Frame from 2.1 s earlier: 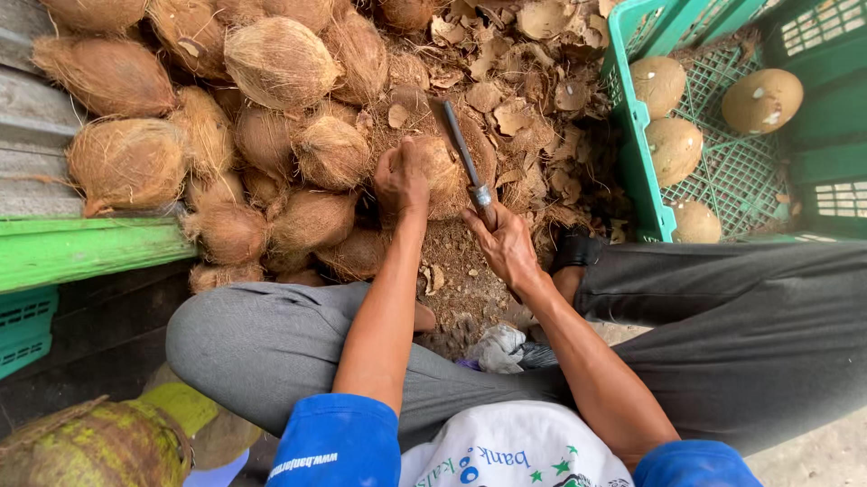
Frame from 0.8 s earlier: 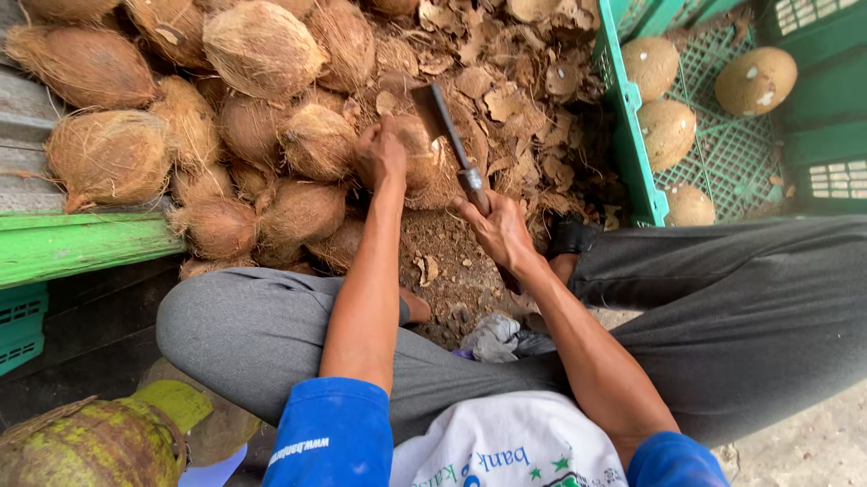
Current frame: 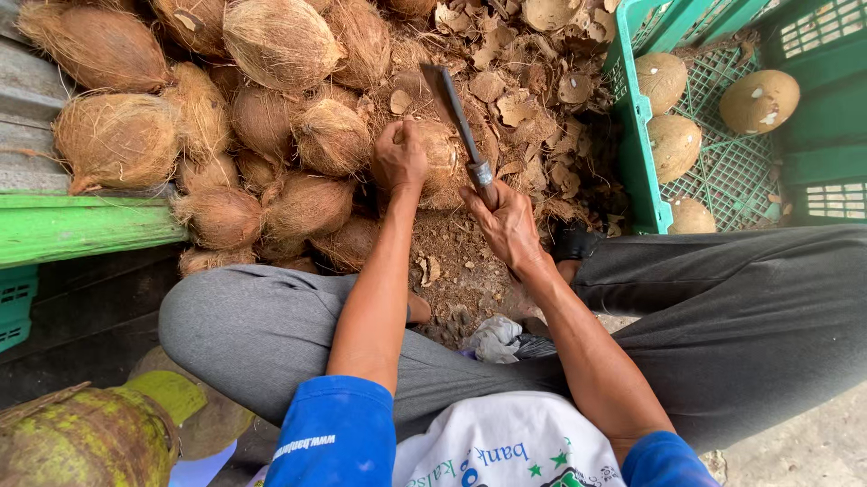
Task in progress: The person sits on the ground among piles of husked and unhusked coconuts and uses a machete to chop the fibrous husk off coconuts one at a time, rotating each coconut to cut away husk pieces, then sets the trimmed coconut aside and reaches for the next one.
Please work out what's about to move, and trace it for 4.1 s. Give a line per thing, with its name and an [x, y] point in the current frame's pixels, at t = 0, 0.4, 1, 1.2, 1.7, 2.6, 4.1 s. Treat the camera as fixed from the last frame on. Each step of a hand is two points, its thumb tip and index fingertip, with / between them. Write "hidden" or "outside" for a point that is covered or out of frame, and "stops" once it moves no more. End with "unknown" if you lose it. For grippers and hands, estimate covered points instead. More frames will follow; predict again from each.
machete with wooden handle: [478, 165] [486, 159] [473, 176] [474, 172] [503, 146] [485, 175] [482, 185]
left hand: [405, 120]/[412, 137] [405, 120]/[416, 135] [415, 119]/[406, 126] [414, 108]/[397, 100] [419, 109]/[421, 122] [413, 116]/[420, 122] [406, 119]/[394, 125]
right hand: [465, 191]/[482, 210] [471, 188]/[480, 205] [466, 199]/[479, 212] [464, 195]/[475, 195] [485, 183]/[499, 203] [470, 194]/[489, 217] [481, 204]/[492, 222]

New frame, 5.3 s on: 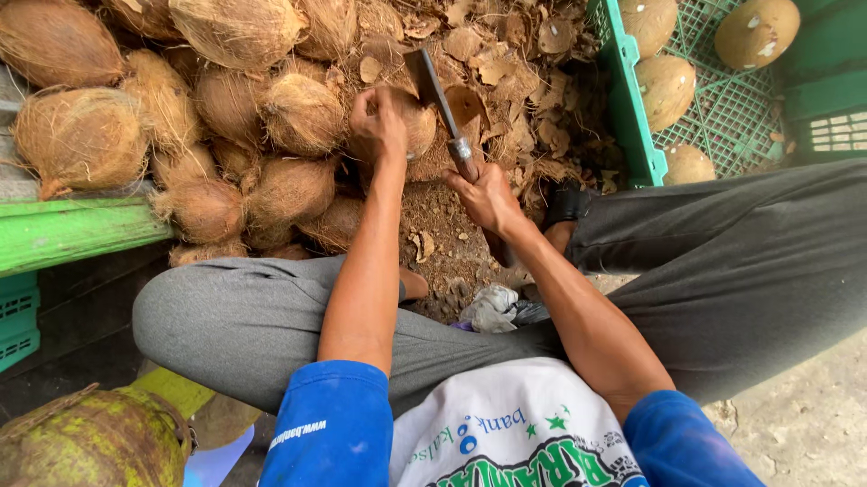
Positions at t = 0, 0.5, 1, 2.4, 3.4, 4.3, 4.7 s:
machete with wooden handle: [457, 141] [464, 125] [468, 128] [459, 141] [469, 134] [464, 156] [483, 125]
left hand: [377, 83]/[384, 100] [380, 85]/[389, 102] [381, 88]/[391, 104] [385, 80]/[393, 94] [392, 86]/[398, 105] [391, 90]/[395, 104] [400, 88]/[398, 105]
right hand: [450, 174]/[462, 193] [449, 161]/[464, 184] [462, 159]/[462, 170] [454, 178]/[472, 194] [456, 159]/[469, 176] [451, 175]/[466, 195] [464, 157]/[477, 180]

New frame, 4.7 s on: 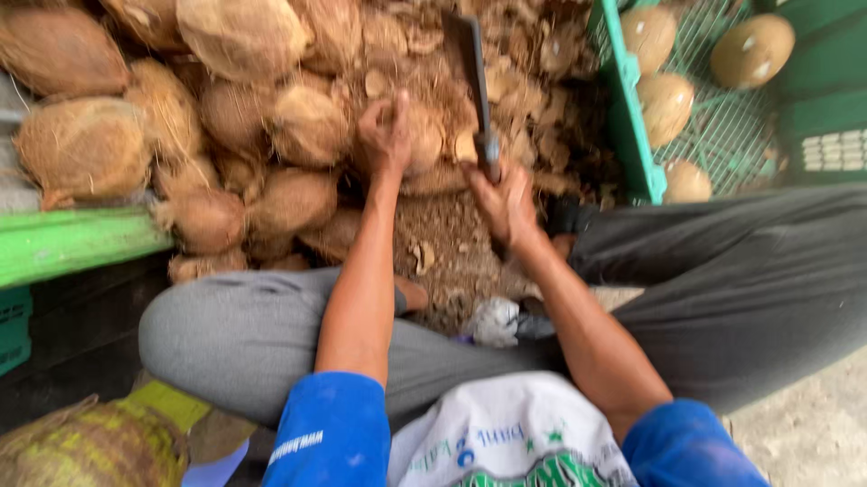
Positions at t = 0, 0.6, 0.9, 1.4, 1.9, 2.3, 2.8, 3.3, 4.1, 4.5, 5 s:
machete with wooden handle: [485, 135] [465, 146] [468, 164] [462, 152] [473, 140] [468, 143] [465, 148] [469, 152] [462, 152] [465, 150] [467, 145]
left hand: [402, 97]/[399, 113] [394, 93]/[391, 121] [395, 98]/[392, 117] [380, 95]/[378, 103] [400, 88]/[399, 110] [399, 90]/[399, 112] [400, 90]/[396, 111] [396, 102]/[382, 97] [405, 93]/[390, 100] [407, 98]/[392, 108] [392, 103]/[378, 95]
right hand: [466, 166]/[478, 189] [464, 177]/[459, 190] [458, 187]/[464, 207] [451, 181]/[467, 196] [462, 174]/[466, 188] [463, 181]/[460, 186] [459, 168]/[469, 183] [457, 179]/[474, 194] [465, 184]/[464, 201] [463, 178]/[473, 197] [457, 176]/[467, 187]

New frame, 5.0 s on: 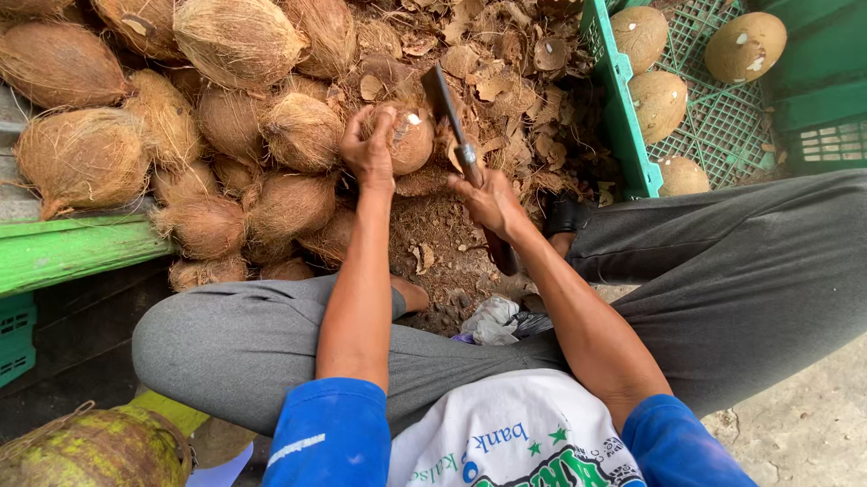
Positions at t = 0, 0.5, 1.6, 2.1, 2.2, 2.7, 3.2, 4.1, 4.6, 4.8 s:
machete with wooden handle: [463, 149] [464, 161] [487, 152] [492, 121] [464, 152] [467, 143] [476, 131] [459, 159] [459, 147] [470, 146]
left hand: [388, 109]/[375, 101] [385, 107]/[377, 120] [378, 114]/[369, 123] [393, 100]/[390, 111] [392, 99]/[389, 112] [388, 101]/[389, 105] [388, 100]/[392, 114] [368, 116]/[360, 110] [392, 115]/[377, 119] [386, 112]/[386, 116]
right hand: [454, 179]/[465, 191] [449, 186]/[455, 204] [482, 190]/[496, 199] [477, 155]/[494, 172] [455, 182]/[481, 199] [454, 176]/[471, 197] [460, 171]/[458, 174] [445, 185]/[465, 203] [453, 171]/[464, 192] [456, 174]/[469, 194]

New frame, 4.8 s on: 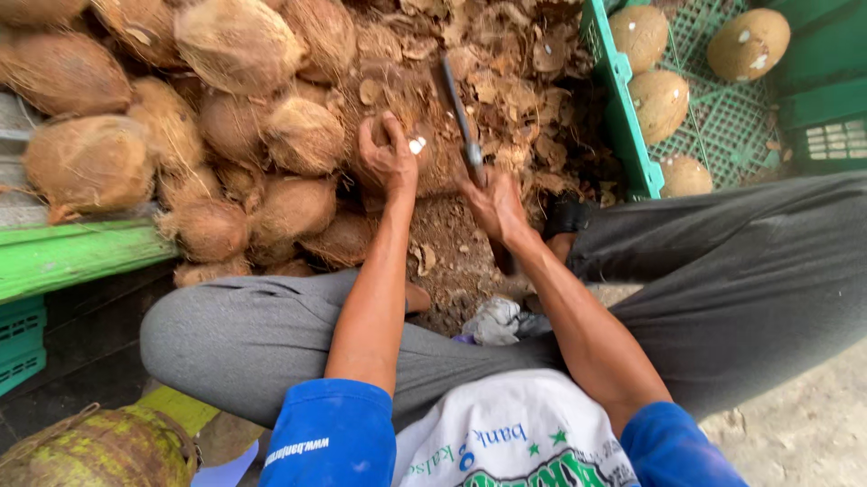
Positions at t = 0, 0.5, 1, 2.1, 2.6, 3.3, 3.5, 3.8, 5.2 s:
machete with wooden handle: [471, 149] [460, 167] [482, 132] [470, 156] [477, 142] [473, 154] [460, 166] [458, 164] [475, 169]
left hand: [388, 117]/[388, 120] [389, 111]/[378, 118] [387, 100]/[384, 116] [387, 91]/[395, 115] [388, 105]/[397, 129] [394, 107]/[401, 123] [392, 105]/[402, 121] [391, 107]/[397, 133] [404, 107]/[405, 126]
right hand: [457, 178]/[471, 197] [461, 199]/[461, 204] [466, 163]/[483, 183] [467, 191]/[474, 200] [463, 169]/[474, 189] [460, 187]/[466, 192] [466, 192]/[462, 202] [458, 186]/[463, 193] [462, 201]/[471, 213]

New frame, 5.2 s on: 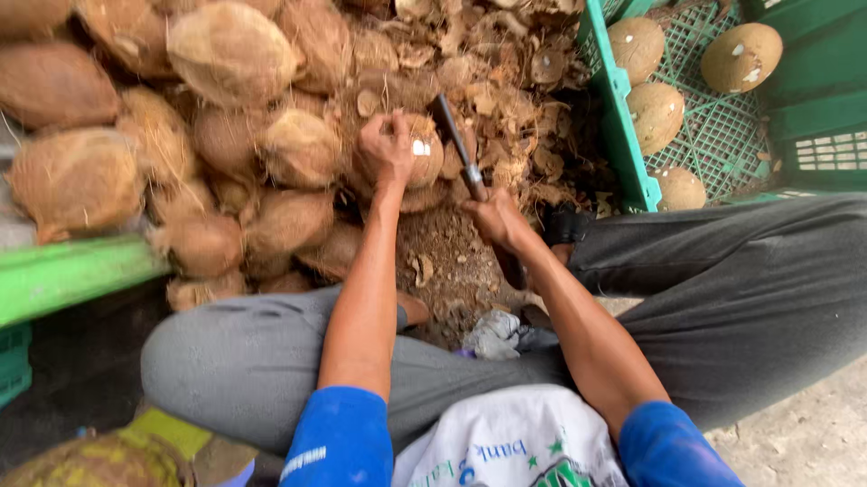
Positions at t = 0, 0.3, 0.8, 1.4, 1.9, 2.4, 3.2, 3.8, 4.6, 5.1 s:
machete with wooden handle: [471, 173] [476, 147] [464, 168] [469, 160] [463, 154] [462, 152] [469, 162] [470, 150] [465, 169] [459, 167]
left hand: [399, 109]/[399, 129] [384, 119]/[393, 135] [378, 117]/[396, 118] [395, 113]/[397, 128] [394, 114]/[398, 128] [392, 106]/[389, 127] [395, 111]/[397, 127] [392, 115]/[395, 132] [381, 119]/[385, 131] [381, 115]/[386, 134]
right hand: [458, 205]/[467, 217] [459, 179]/[479, 199] [452, 200]/[463, 213] [461, 194]/[467, 204] [460, 187]/[469, 206] [456, 184]/[464, 202] [462, 188]/[465, 197] [465, 180]/[462, 188] [464, 202]/[477, 210] [452, 200]/[466, 215]

